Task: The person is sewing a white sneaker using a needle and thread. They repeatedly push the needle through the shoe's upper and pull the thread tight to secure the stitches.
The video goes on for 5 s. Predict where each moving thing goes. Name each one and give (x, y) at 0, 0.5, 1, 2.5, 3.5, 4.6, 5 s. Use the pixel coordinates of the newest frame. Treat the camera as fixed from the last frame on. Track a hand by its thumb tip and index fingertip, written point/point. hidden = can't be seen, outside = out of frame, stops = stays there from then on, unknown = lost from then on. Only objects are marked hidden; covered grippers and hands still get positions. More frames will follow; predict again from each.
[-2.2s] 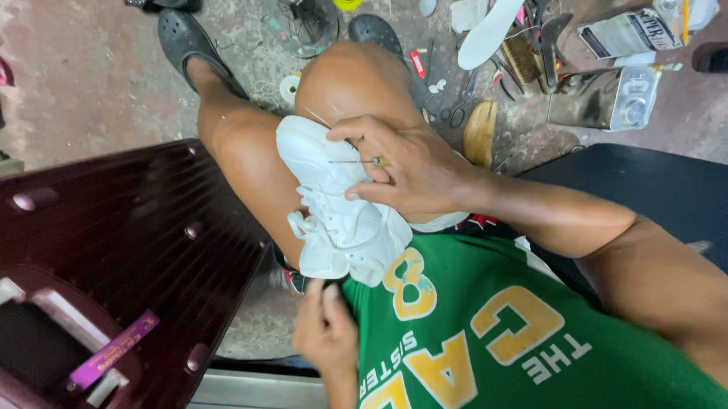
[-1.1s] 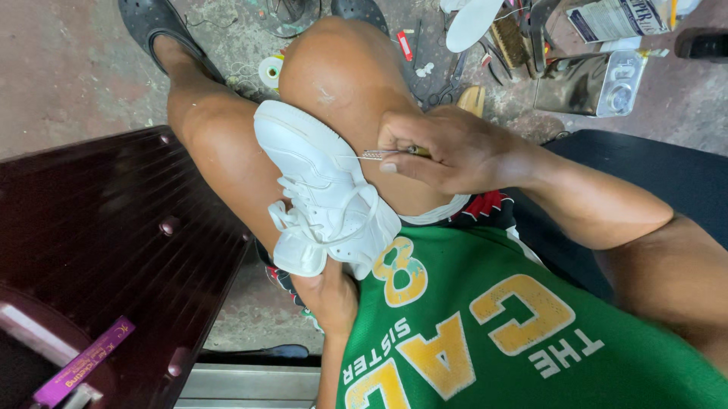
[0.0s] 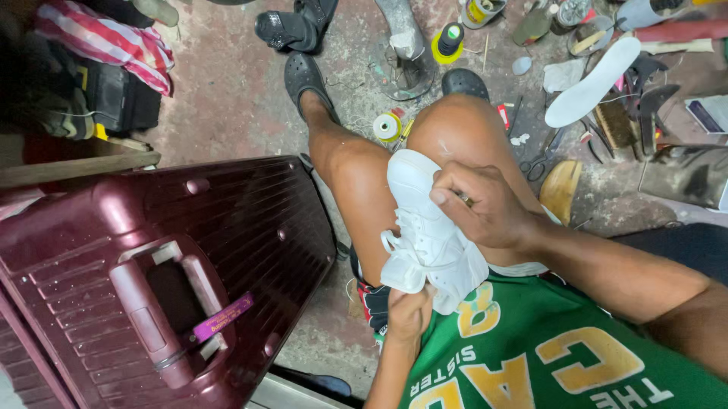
white sneaker: (432, 233) (430, 234) (428, 236) (426, 238) (430, 240) (449, 243) (441, 239)
stitching awl with yellowish handle: (463, 197) (467, 198) (565, 160) (475, 203) hidden (494, 211) (502, 205)
left hand: (430, 289)/(424, 245) (429, 277)/(425, 224) (415, 286)/(413, 225) (419, 298)/(423, 235) (440, 298)/(444, 251) (350, 316)/(350, 314) (406, 300)/(398, 293)
right hand: (436, 196)/(445, 197) (442, 197)/(450, 205) (561, 130)/(537, 134) (489, 218)/(472, 196) (482, 221)/(471, 208) (496, 219)/(491, 207) (497, 214)/(489, 204)

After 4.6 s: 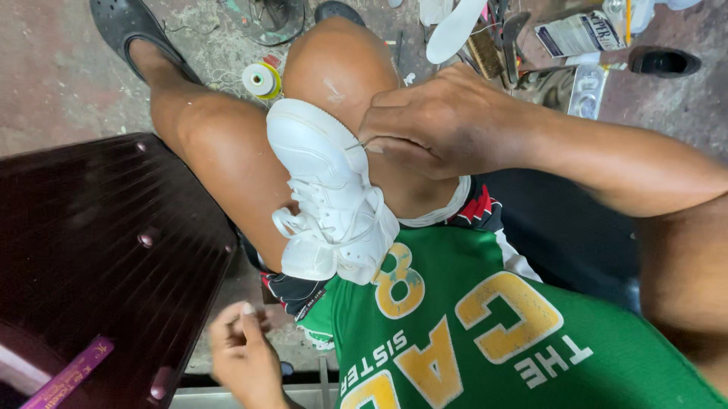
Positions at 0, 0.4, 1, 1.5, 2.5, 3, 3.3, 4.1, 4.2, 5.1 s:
white sneaker: (331, 193) (326, 191) (325, 193) (317, 200) (324, 207) (327, 187) (328, 192) (332, 188) (332, 190) (325, 191)
stitching awl with yellowish handle: (375, 142) (383, 133) (388, 133) (378, 129) (381, 131) (371, 137) (371, 127) (360, 131) (359, 133) hidden
left hand: (246, 306)/(248, 303) (307, 270)/(295, 265) (299, 276)/(292, 276) (311, 268)/(283, 258) (291, 302)/(289, 301) (334, 236)/(338, 233) (328, 211)/(325, 178) (357, 216)/(333, 180) (356, 215)/(333, 180) (345, 213)/(332, 184)
right hand: (379, 152)/(371, 138) (380, 146)/(369, 135) (381, 151)/(368, 139) (367, 149)/(353, 136) (373, 147)/(358, 136) (378, 153)/(365, 141) (373, 142)/(358, 134) (366, 146)/(353, 130) (365, 148)/(350, 134) (371, 160)/(342, 143)

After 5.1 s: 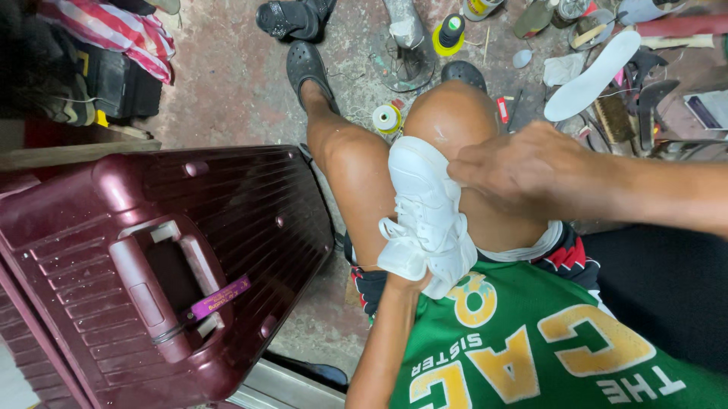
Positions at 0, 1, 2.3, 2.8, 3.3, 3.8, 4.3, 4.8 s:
white sneaker: (429, 216) (427, 222) (453, 205) (462, 202) (460, 204) (443, 208) (446, 209) (441, 213)
stitching awl with yellowish handle: hidden hidden (531, 174) (506, 180) (485, 185) (501, 166) (490, 167) (482, 176)
white sewing thread: hidden (485, 164) (484, 184) (470, 158) (471, 133) (487, 122) (493, 117) (474, 127)
left hand: (443, 239)/(437, 211) (423, 267)/(424, 247) (441, 197)/(438, 162) (476, 198)/(439, 131) (471, 194)/(418, 130) (419, 281)/(394, 242) (394, 273)/(391, 298) (354, 311)/(351, 314)
right hand: (485, 193)/(464, 176) (501, 158)/(540, 137) (505, 190)/(507, 182) (486, 164)/(491, 149) (493, 183)/(481, 151) (478, 197)/(466, 140) (456, 203)/(454, 149) (451, 212)/(443, 153)

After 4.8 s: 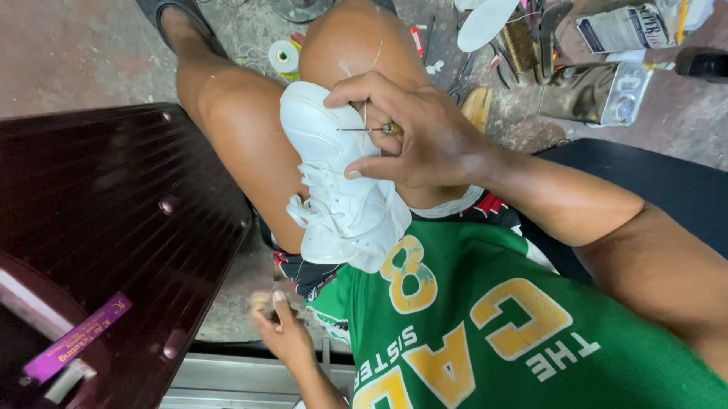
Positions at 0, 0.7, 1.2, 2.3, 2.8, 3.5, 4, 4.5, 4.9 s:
stitching awl with yellowish handle: (386, 130) (387, 110) (409, 101) (423, 77) (464, 69) (364, 133) (364, 128) (374, 131) (382, 133)
white sewing thread: (373, 66) (389, 50) hidden (375, 103) (393, 94) hidden hidden hidden hidden
left hand: (277, 296)/(274, 300) (328, 241)/(334, 240) (342, 251)/(335, 237) (294, 239)/(308, 169) (274, 240)/(301, 173) (286, 235)/(321, 157) (290, 241)/(325, 167) (305, 244)/(331, 177) (314, 242)/(340, 180)
right hand: (358, 177)/(334, 104) (384, 162)/(366, 87) (364, 126)/(381, 129) (438, 15)/(396, 49) (430, 74)/(420, 46) (393, 152)/(366, 126) (391, 155)/(365, 123) (378, 158)/(360, 131) (354, 163)/(345, 144)

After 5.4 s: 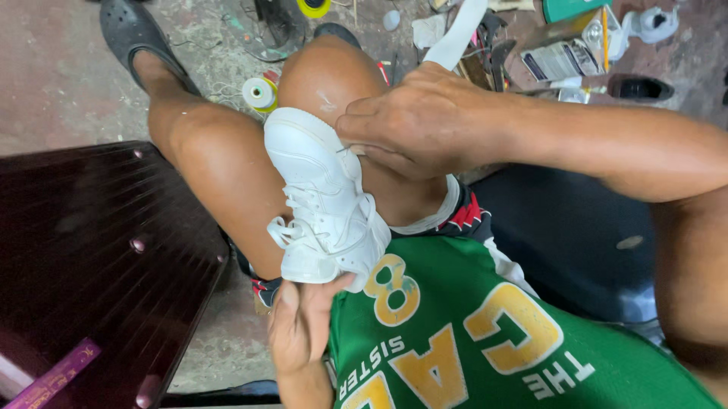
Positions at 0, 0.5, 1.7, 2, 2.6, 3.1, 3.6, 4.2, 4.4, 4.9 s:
white sneaker: (324, 201) (338, 179) (323, 189) (312, 193) (308, 203) (305, 185) (304, 181) (303, 196) stops
stitching awl with yellowish handle: (358, 145) (404, 120) (386, 132) (387, 122) hidden hidden hidden (381, 132) hidden hidden
white sewing thread: hidden (276, 255) (360, 162) (387, 132) (397, 143) (388, 134) (382, 136) (375, 136) (381, 131) (388, 129)
left hand: (286, 290)/(308, 249) (274, 282)/(228, 261) (334, 240)/(330, 210) (322, 207)/(328, 179) (296, 230)/(304, 204) (284, 214)/(295, 190) (297, 205)/(305, 180) (305, 219)/(311, 196) (301, 223)/(308, 200) (260, 281)/(269, 254)
right hand: (363, 152)/(361, 138) (398, 131)/(389, 121) (401, 139)/(396, 128) (396, 130)/(396, 120) (421, 137)/(395, 134) (434, 139)/(404, 119) (414, 147)/(399, 132) (380, 147)/(402, 124) (380, 153)/(422, 114) (418, 114)/(455, 94)

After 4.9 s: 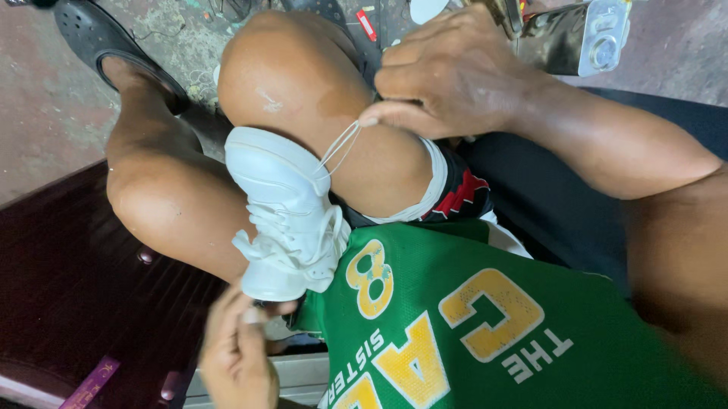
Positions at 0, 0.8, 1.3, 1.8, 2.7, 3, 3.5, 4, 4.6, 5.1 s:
white sneaker: (287, 214) (297, 190) (297, 185) (298, 182) (296, 198) (287, 200) (299, 190) (294, 197) (306, 202) (302, 199)
stitching awl with yellowish handle: hidden hidden hidden hidden (333, 158) (338, 150) (344, 143) (343, 142) (344, 159) hidden
white sewing thread: (339, 148) (323, 168) (321, 184) (322, 101) (340, 92) (340, 81) (344, 130) (350, 119) (325, 123) (335, 145)
left hand: (251, 308)/(257, 280) (290, 187)/(268, 172) (337, 187)/(286, 111) (347, 182)/(238, 124) (308, 277)/(299, 288) (263, 292)/(275, 308) (288, 269)/(287, 272) (287, 320)/(293, 336) (310, 257)/(279, 254) (300, 267)/(300, 256)
right hand: (369, 126)/(409, 91) (340, 191)/(335, 151) (337, 183)/(341, 172) (398, 16)/(413, 19) (313, 201)/(281, 137) (312, 195)/(284, 133) (317, 186)/(289, 129) (317, 188)/(288, 127) (391, 193)/(332, 106) (322, 181)/(317, 135)

